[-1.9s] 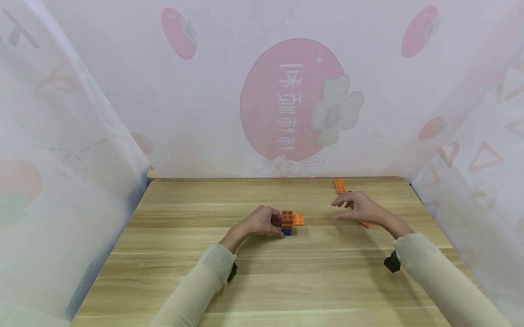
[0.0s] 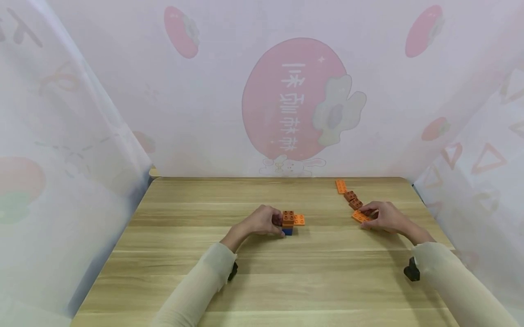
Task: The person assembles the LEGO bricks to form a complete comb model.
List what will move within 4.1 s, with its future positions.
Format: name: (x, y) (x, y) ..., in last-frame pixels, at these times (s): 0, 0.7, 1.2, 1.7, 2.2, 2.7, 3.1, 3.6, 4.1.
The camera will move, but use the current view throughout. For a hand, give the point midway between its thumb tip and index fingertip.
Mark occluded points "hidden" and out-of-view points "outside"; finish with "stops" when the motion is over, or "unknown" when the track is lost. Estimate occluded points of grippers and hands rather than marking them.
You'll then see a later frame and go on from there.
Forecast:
orange flat LEGO plate: (363, 218) (362, 219) (360, 218) (356, 216) (349, 213) (337, 210) (327, 209) (313, 208) (301, 210)
right hand: (349, 217) (348, 218) (346, 217) (342, 215) (336, 213) (324, 211) (313, 209) (299, 209) (288, 211)

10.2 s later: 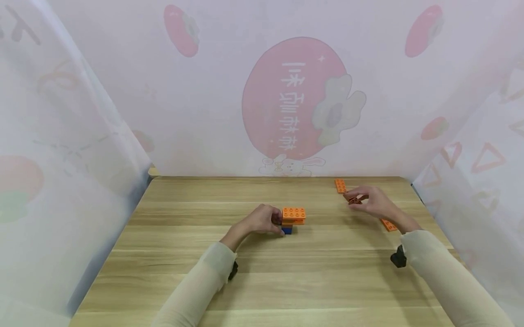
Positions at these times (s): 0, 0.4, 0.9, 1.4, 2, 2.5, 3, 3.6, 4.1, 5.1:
brown square LEGO brick: (355, 203) (355, 203) (355, 203) (355, 203) (353, 206) (350, 206) (343, 204) (332, 201) (324, 201) (302, 203)
right hand: (336, 200) (345, 200) (346, 202) (344, 203) (343, 206) (339, 206) (333, 204) (321, 201) (312, 201) (291, 205)

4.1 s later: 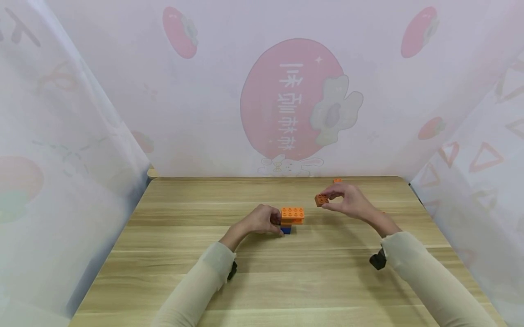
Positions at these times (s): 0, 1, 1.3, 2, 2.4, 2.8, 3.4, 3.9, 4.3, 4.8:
brown square LEGO brick: (322, 200) (300, 203) (295, 204) (289, 208) stops
right hand: (311, 201) (290, 204) (284, 206) (278, 209) stops

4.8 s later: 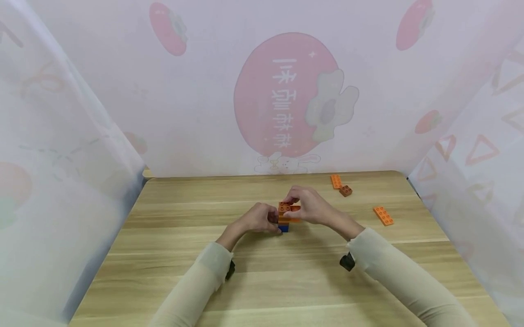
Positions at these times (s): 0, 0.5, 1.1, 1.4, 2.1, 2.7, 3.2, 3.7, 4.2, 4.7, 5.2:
right hand: (273, 209) (276, 207) (297, 202) (313, 200) (341, 196) (363, 200) (371, 207) (371, 210) (363, 214) (360, 215) (358, 215)

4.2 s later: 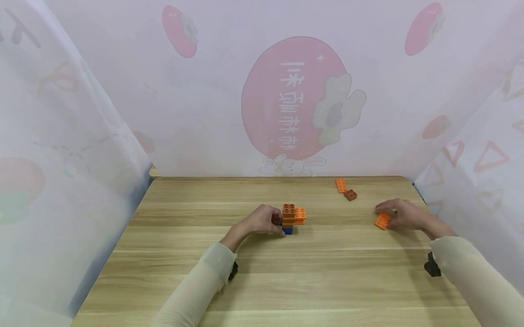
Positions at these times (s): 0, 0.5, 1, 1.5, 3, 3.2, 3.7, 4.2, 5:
orange flat LEGO plate: (383, 220) (381, 218) (379, 217) (377, 213) (342, 201) (335, 200) (319, 200) (305, 203) (296, 206)
right hand: (368, 218) (364, 219) (363, 219) (359, 214) (326, 203) (319, 203) (304, 203) (289, 205) (281, 207)

